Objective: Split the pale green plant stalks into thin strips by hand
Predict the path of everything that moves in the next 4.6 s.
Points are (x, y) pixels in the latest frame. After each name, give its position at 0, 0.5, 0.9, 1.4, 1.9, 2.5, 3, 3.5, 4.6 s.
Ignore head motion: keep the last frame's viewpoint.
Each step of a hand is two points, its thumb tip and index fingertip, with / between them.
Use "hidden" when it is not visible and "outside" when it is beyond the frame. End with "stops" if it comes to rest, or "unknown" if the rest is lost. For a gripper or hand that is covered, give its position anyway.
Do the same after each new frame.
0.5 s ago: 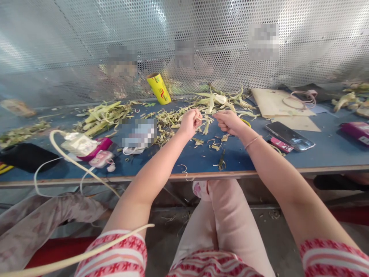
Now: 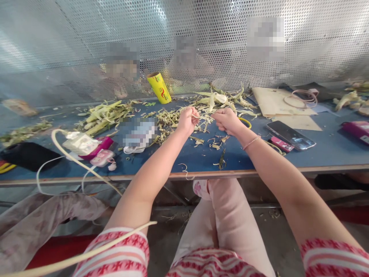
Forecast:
red and yellow handled scissors: (242, 123) (242, 123) (242, 123) (242, 123) (235, 121) (228, 119) (217, 114) stops
pale green split stalk: (205, 120) (206, 121) (210, 123) (206, 141) (209, 139) (191, 103) (178, 102) (174, 101) (180, 103)
left hand: (196, 112)/(192, 115) (199, 113)/(197, 116) (212, 116)/(202, 121) (213, 128)/(207, 135) (213, 142)/(207, 139) (196, 105)/(194, 108) (181, 97)/(182, 104) (178, 93)/(178, 103) (182, 96)/(181, 105)
right hand: (209, 118)/(223, 117) (211, 110)/(223, 117) (217, 108)/(229, 116) (231, 116)/(231, 115) unknown

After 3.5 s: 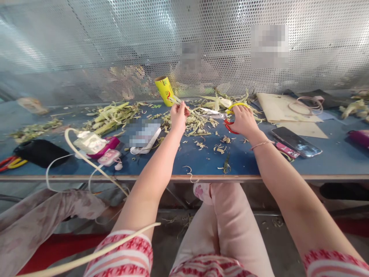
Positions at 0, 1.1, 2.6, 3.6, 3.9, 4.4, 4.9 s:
pale green split stalk: (181, 105) (186, 107) (191, 110) (183, 105) (182, 106) (187, 108) (188, 110)
left hand: (185, 97)/(184, 106) (188, 100)/(187, 108) (193, 106)/(192, 110) (188, 103)/(187, 104) (183, 103)/(183, 105) (190, 103)/(187, 108) (195, 105)/(190, 111)
right hand: (225, 122)/(230, 111) (226, 121)/(230, 112) (226, 122)/(227, 119) (228, 120)/(232, 118) (231, 121)/(233, 119) (226, 127)/(227, 125) (223, 128)/(226, 126)

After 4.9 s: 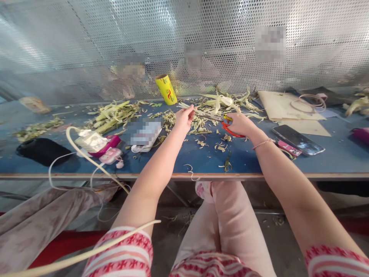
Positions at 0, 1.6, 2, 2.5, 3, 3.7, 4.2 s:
red and yellow handled scissors: (224, 121) (226, 122) (232, 112) (226, 118) (225, 119) (225, 120) (229, 114)
right hand: (224, 126)/(227, 124) (227, 126)/(231, 128) (230, 118)/(235, 116) (226, 124)/(229, 121) (227, 124)/(229, 123) (227, 123)/(230, 124) (229, 120)/(233, 121)

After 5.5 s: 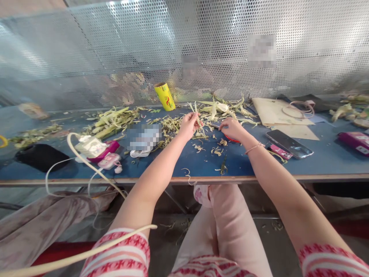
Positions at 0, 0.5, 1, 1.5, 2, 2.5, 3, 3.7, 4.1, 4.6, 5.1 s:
pale green split stalk: (197, 116) (212, 123) (213, 121) (211, 119) (211, 116) (213, 116) (213, 117) (207, 115) (210, 115) (214, 116) (208, 115)
left hand: (199, 111)/(199, 115) (215, 123)/(214, 123) (213, 125)/(210, 124) (209, 119)/(207, 120) (208, 119)/(207, 121) (213, 120)/(211, 123) (210, 119)/(211, 123) (204, 115)/(204, 119) (209, 115)/(208, 122) (216, 119)/(211, 125) (209, 117)/(206, 122)
right hand: (223, 129)/(219, 129) (210, 121)/(214, 124) (214, 116)/(220, 119) (215, 119)/(218, 119) (212, 120)/(217, 119) (213, 119)/(215, 119) (217, 120)/(215, 112) (215, 118)/(218, 111) (213, 121)/(213, 118) (214, 117)/(217, 120) (211, 120)/(211, 121)

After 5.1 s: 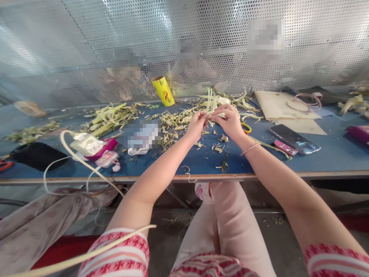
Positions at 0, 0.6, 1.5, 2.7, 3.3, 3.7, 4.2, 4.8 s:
right hand: (212, 115)/(212, 116) (220, 106)/(217, 109) (221, 105)/(222, 108) (209, 115)/(215, 117) stops

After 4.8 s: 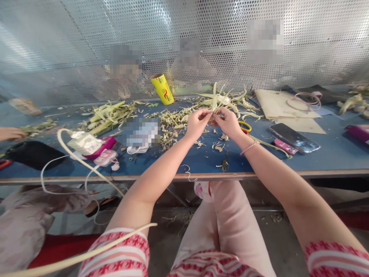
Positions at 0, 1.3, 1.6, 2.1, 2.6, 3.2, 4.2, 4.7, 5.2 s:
left hand: (211, 113)/(212, 114) (209, 113)/(208, 114) (210, 111)/(208, 114) (212, 115)/(210, 115) (211, 113)/(208, 115) (210, 108)/(204, 115) (208, 106)/(211, 115) (208, 106)/(207, 120) (212, 114)/(208, 123)
right hand: (210, 114)/(213, 116) (213, 111)/(216, 114) (214, 109)/(217, 112) (212, 110)/(216, 115) (213, 111)/(218, 118) (212, 113)/(210, 117) (216, 109)/(210, 111) (213, 114)/(210, 115) (209, 121)/(206, 113)

